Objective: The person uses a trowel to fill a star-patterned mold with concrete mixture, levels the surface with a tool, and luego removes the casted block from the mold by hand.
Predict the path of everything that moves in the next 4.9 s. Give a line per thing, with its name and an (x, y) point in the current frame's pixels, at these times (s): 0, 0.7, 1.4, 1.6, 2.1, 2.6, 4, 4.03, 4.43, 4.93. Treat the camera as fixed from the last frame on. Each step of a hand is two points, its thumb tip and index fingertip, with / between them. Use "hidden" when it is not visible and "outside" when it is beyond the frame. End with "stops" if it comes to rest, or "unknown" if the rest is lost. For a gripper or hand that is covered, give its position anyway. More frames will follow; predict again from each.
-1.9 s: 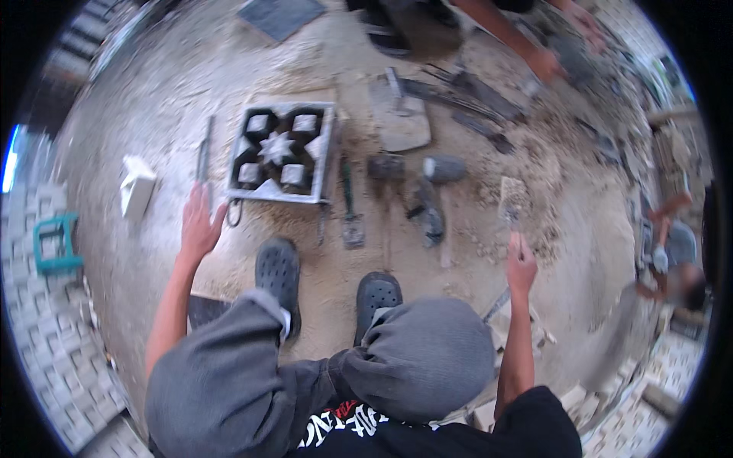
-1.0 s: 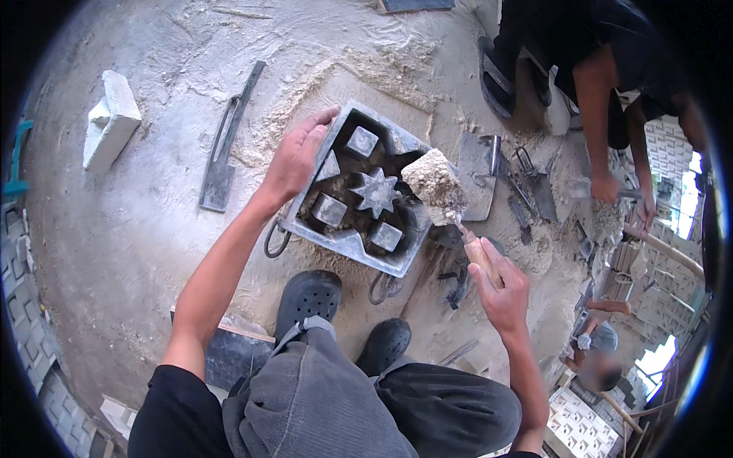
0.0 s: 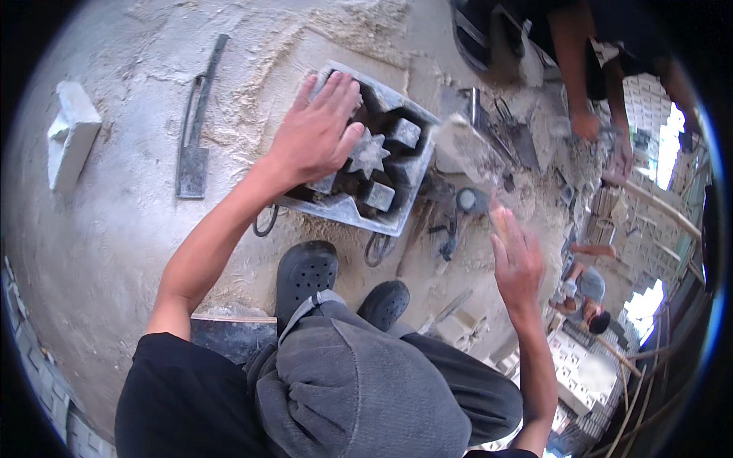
wooden-handled trowel: (481, 169) (452, 290) (493, 248) (497, 234) (466, 195) (384, 198) (464, 276) stops
green-handled tamping tool: (392, 221) (392, 221) (392, 221) (392, 221) (392, 221) (392, 221) (392, 221) (392, 221) (393, 219) (415, 248)
left hand: (351, 121)/(350, 82) (315, 176)/(330, 130) (255, 244)/(285, 184) (269, 229)/(300, 151) (298, 224)/(313, 124) (311, 210)/(309, 116) (265, 229)/(291, 183) (266, 229)/(291, 182) (318, 205)/(308, 144) (349, 170)/(344, 128)
right hand: (497, 239)/(506, 212) (443, 311)/(444, 311) (488, 251)/(482, 254) (487, 246)/(483, 248) (455, 249)/(462, 233) (402, 228)/(411, 212) (431, 273)/(443, 268) (426, 266)/(436, 260) (387, 183)/(400, 173) (452, 199)/(442, 221)

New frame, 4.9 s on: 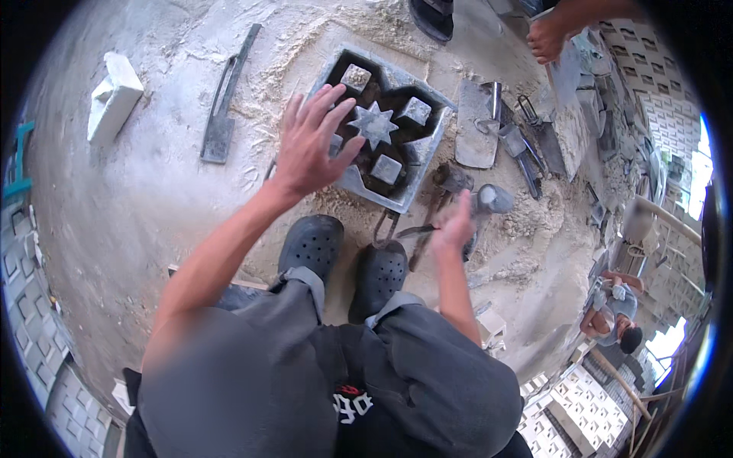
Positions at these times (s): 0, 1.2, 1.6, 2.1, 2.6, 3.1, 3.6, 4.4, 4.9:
green-handled tamping tool: (421, 231) (476, 191) (442, 182) (449, 199) (426, 185) (439, 194) (436, 183) (417, 181) (434, 189)
left hand: (356, 141)/(350, 100) (349, 163)/(356, 122) (327, 196)/(375, 129) (317, 190)/(304, 99) (316, 183)/(303, 101) (311, 185)/(303, 104) (300, 176)/(305, 98) (302, 180)/(303, 102) (305, 181)/(303, 105)
right hand: (468, 190)/(457, 212) (436, 156)/(434, 187) (404, 156)/(408, 182) (410, 164)/(413, 186) (401, 155)/(405, 178) (406, 160)/(415, 184) (410, 154)/(413, 175) (397, 156)/(406, 178) (400, 162)/(406, 180)

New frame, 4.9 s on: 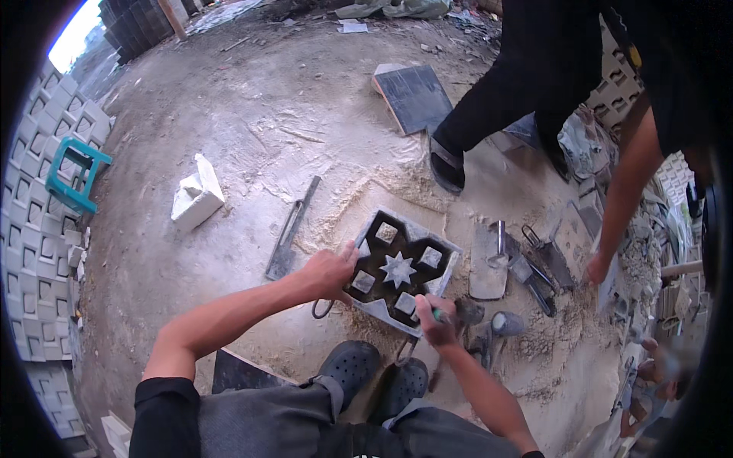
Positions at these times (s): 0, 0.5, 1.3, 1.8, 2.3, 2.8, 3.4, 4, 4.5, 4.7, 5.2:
green-handled tamping tool: (435, 314) (431, 307) (440, 316) (430, 302) (431, 310) (431, 309) (436, 317) (431, 319) (435, 298) (443, 303) (496, 324)
right hand: (415, 297)/(420, 311) (414, 292)/(420, 309) (419, 294)/(424, 311) (413, 290)/(418, 305) (410, 293)/(418, 309) (412, 294)/(416, 306) (414, 294)/(420, 310) (409, 298)/(416, 313) (419, 284)/(424, 299) (422, 285)/(424, 303) (505, 290)/(504, 319)

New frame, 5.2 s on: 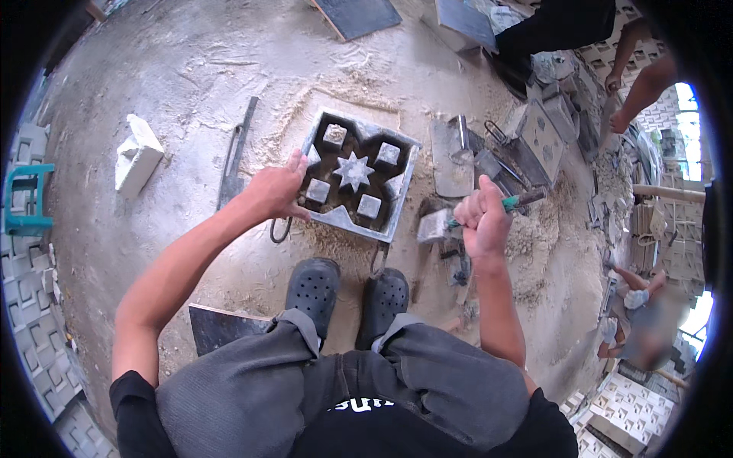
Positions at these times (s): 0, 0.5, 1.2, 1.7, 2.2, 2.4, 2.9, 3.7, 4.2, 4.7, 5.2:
green-handled tamping tool: (479, 213) (438, 270) stops
blue-gray square tile: (359, 14) (359, 14) (359, 14) (359, 14) (359, 14) (359, 14) (359, 14) (359, 14) (352, 21) (368, 19) (380, 10)
hexagonal paving stone: outside outside outside outside outside outside outside outside outside (331, 1) outside
left hand: (305, 222)/(300, 158) (307, 224)/(301, 160) (314, 249)/(256, 209) outside unknown
right hand: (479, 180)/(483, 212) (421, 262)/(431, 269) (518, 321)/(514, 325) (604, 418)/(593, 421) unknown

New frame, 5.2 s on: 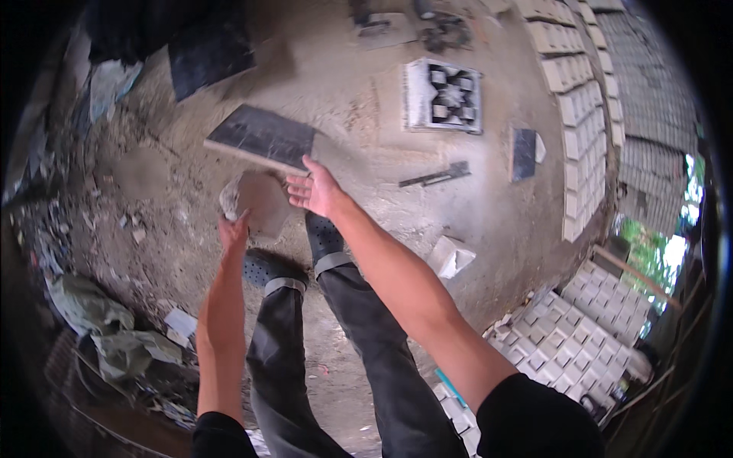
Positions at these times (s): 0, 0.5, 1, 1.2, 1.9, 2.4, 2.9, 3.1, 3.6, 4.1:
blue-gray square tile: (263, 140) (279, 157) stops
hexagonal paving stone: (257, 204) (225, 324) (356, 304) (477, 204) (529, 141) (533, 153) (524, 152) (521, 147) (514, 140) (514, 140)
black square tile: (523, 153) (523, 153) (523, 153) (523, 153) (529, 164) (584, 203) (574, 168) (569, 162) (545, 152) (534, 154)
left hand: (257, 209)/(239, 210) (215, 337)/(199, 341) (332, 334)/(289, 332) (469, 215)/(420, 218) (530, 145)/(508, 137) (535, 157)/(518, 155) (526, 154)/(505, 149) (522, 144)/(504, 141) (504, 153)/(502, 156) (522, 169)/(511, 176)
right hand: (314, 156)/(305, 167) (435, 253)/(421, 249) (486, 302)/(479, 305) (504, 280)/(495, 284) (521, 188)/(509, 190) (588, 226)/(582, 229) (583, 187)/(580, 190) (580, 175)/(577, 179) (558, 153)/(552, 155) (544, 148)/(541, 139)

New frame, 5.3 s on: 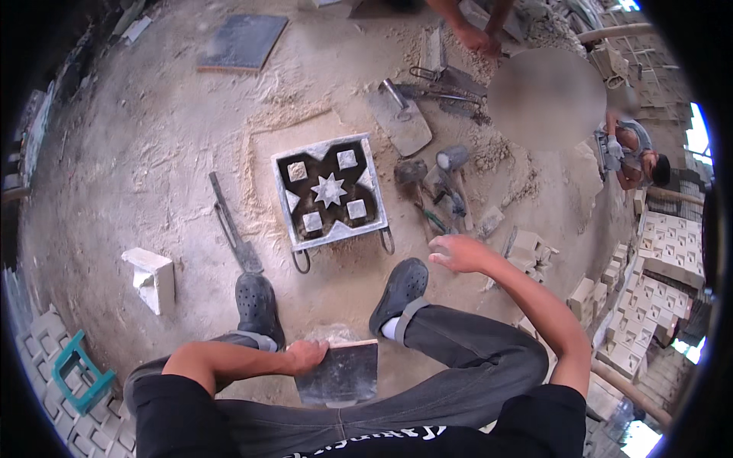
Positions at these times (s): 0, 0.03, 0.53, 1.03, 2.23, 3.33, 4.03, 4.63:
green-handled tamping tool: (435, 221) (435, 221) (435, 221) (435, 221) (457, 207) (356, 220) (378, 226) (376, 220)
black square tile: (338, 373) (337, 370) (344, 348) (334, 355) stops
left hand: (316, 358)/(321, 348) (314, 359)/(319, 346) (310, 358)/(315, 332) (270, 201)/(235, 207) (297, 236)/(277, 177) (303, 247)/(279, 192) stops
right hand: (431, 260)/(432, 246) (430, 258)/(431, 244) (456, 249)/(460, 240) (478, 223)/(482, 215) (455, 193)/(454, 211) (333, 211)/(352, 224) (357, 212)/(372, 228) (364, 208)/(371, 221)

